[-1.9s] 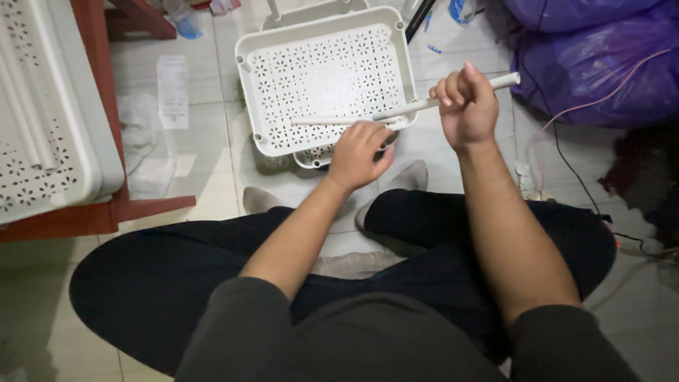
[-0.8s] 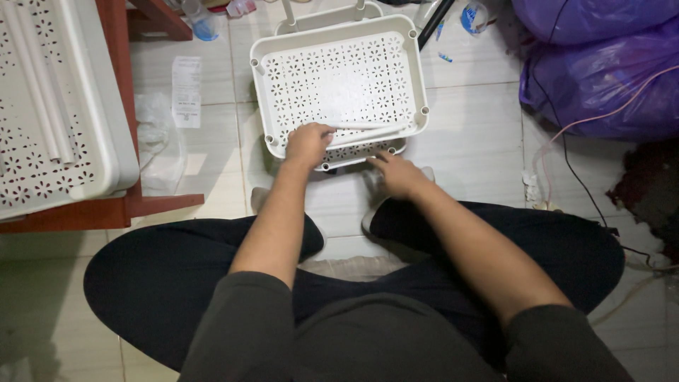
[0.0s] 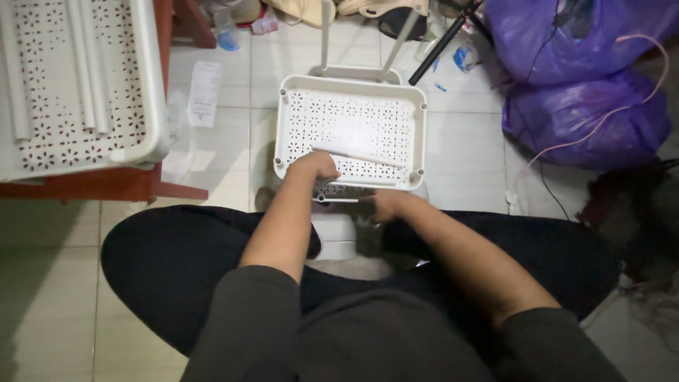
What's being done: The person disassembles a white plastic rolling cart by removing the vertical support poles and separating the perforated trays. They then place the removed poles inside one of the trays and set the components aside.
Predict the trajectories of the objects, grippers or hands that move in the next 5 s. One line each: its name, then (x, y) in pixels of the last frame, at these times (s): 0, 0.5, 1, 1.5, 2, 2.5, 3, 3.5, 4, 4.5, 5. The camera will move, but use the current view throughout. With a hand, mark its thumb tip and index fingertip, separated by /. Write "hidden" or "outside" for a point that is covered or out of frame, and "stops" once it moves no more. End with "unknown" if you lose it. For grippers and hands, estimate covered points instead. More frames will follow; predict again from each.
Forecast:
white perforated tray: (351, 133) (349, 149) (349, 145) (350, 145) (350, 143) (351, 143) (351, 143) (351, 145) (350, 145) (349, 148) (351, 142)
white perforated tray with wheels: (348, 191) (357, 152) stops
white plastic pole: (325, 34) (325, 34) (322, 42) (325, 50) (326, 54) (326, 53) (328, 60) (331, 60) (324, 50) (312, 49) (336, 135)
left hand: (339, 175)/(329, 173) (336, 134)/(332, 111) (351, 161)/(334, 126) (354, 167)/(335, 127) (354, 167)/(334, 128) (355, 167)/(336, 127) (354, 168)/(335, 128) (352, 170)/(335, 129) (354, 170)/(335, 130) (350, 168)/(332, 131) (304, 122)/(309, 116)
right hand: (373, 223)/(359, 199) (354, 116)/(357, 101) (321, 47)/(325, 33) (314, 39)/(330, 60) (317, 44)/(327, 64) (314, 45)/(329, 62) (316, 60)/(327, 71) (318, 53)/(328, 71) (308, 56)/(318, 66) (297, 68)/(317, 68) (348, 147)/(332, 133)

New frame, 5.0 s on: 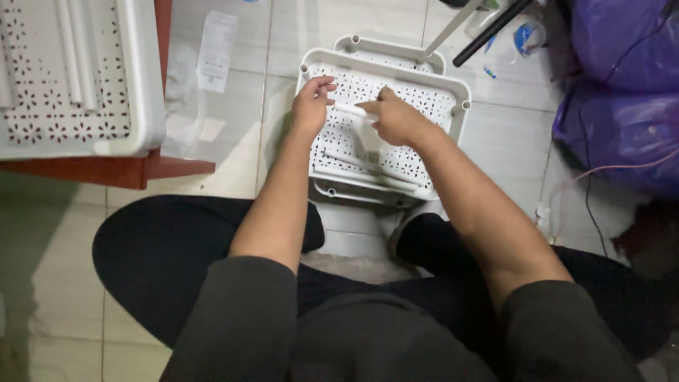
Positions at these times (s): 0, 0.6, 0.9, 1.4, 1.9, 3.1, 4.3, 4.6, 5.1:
white plastic pole: (363, 112) (367, 164) (391, 163) stops
white plastic pole: (452, 27) (452, 27) (452, 27) (460, 35) (463, 40) (466, 43) (382, 112) (369, 139) (383, 144)
left hand: (326, 90)/(333, 82) (339, 123)/(341, 112) (360, 135)/(363, 112) (382, 162)/(371, 118) (384, 163)/(372, 118) (384, 163)/(372, 119) (325, 90)/(331, 80) (326, 95)/(330, 86) (304, 102)/(285, 79)
right hand: (374, 128)/(358, 108) (362, 156)/(360, 143) (420, 60)/(440, 57) (461, 15)/(459, 18) (464, 7)/(462, 31) (462, 24)/(465, 41) (381, 121)/(372, 105) (360, 145)/(350, 126) (420, 131)/(419, 107)

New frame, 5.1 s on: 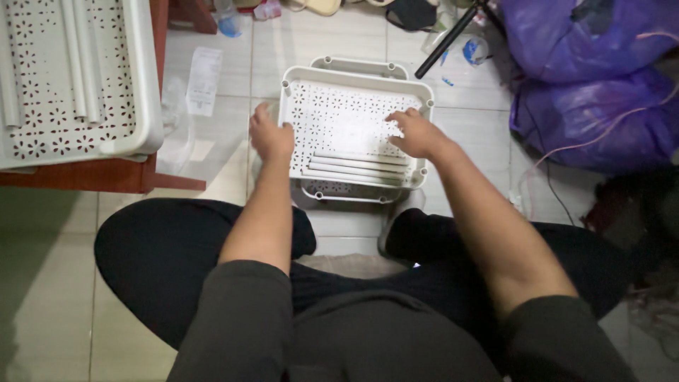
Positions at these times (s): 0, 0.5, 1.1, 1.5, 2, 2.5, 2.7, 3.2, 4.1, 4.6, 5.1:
white perforated tray: (355, 127) (359, 122) (379, 91) (386, 81) (415, 58) (436, 71) (447, 80) (458, 106) (458, 108) (461, 107) (466, 103)
white perforated tray with wheels: (354, 131) (354, 131) (354, 131) (354, 131) (354, 131) (354, 131) (371, 129) (334, 116) (346, 114) stops
white plastic pole: (352, 177) (361, 176) (391, 154) (395, 149) (433, 129) (460, 126) (466, 131) (468, 149) (460, 130) (462, 96) (470, 103)
white plastic pole: (356, 170) (366, 170) (394, 148) (401, 143) (439, 122) (463, 119) (468, 125) (470, 143) (464, 124) (467, 89) (473, 96)
white plastic pole: (359, 163) (367, 163) (395, 142) (403, 137) (439, 113) (461, 112) (467, 118) (470, 138) (464, 117) (467, 82) (475, 86)
white plastic pole: (361, 156) (368, 152) (391, 132) (401, 126) (435, 103) (456, 106) (464, 113) (468, 127) (467, 74) (470, 72) (477, 76)
left hand: (287, 125)/(269, 106) (289, 143)/(286, 133) (300, 122)/(294, 112) (307, 118)/(300, 108) (336, 109)/(329, 99) (345, 120)/(342, 114) (328, 158)/(325, 139) (285, 145)/(286, 138) (301, 148)/(299, 132) (306, 147)/(301, 131) (300, 62)/(298, 40)
right hand: (391, 142)/(387, 122) (427, 157)/(440, 142) (462, 114)/(463, 114) (484, 103)/(477, 102) (440, 118)/(432, 113) (439, 127)/(430, 124) (444, 133)/(435, 131) (453, 147)/(444, 144) (450, 144)/(445, 143) (445, 141)/(436, 145) (430, 141)/(421, 143)

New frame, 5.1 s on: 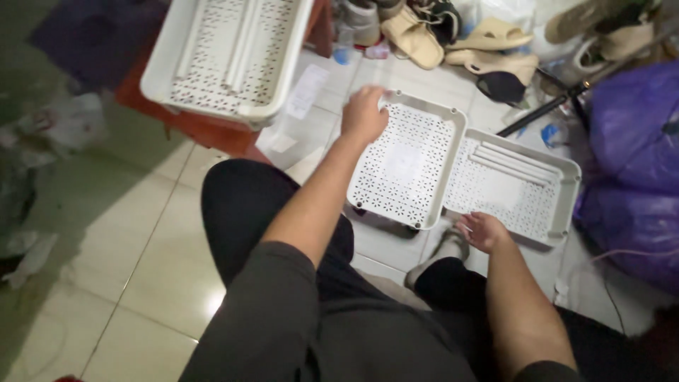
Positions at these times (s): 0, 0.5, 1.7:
stack of white trays holding poles: (228, 48) (231, 54) (362, 47)
left hand: (382, 112)/(385, 96) (286, 85)/(265, 65) (366, 125)/(369, 97)
right hand: (471, 210)/(461, 211) (469, 208)/(461, 206) (492, 148)/(492, 133)

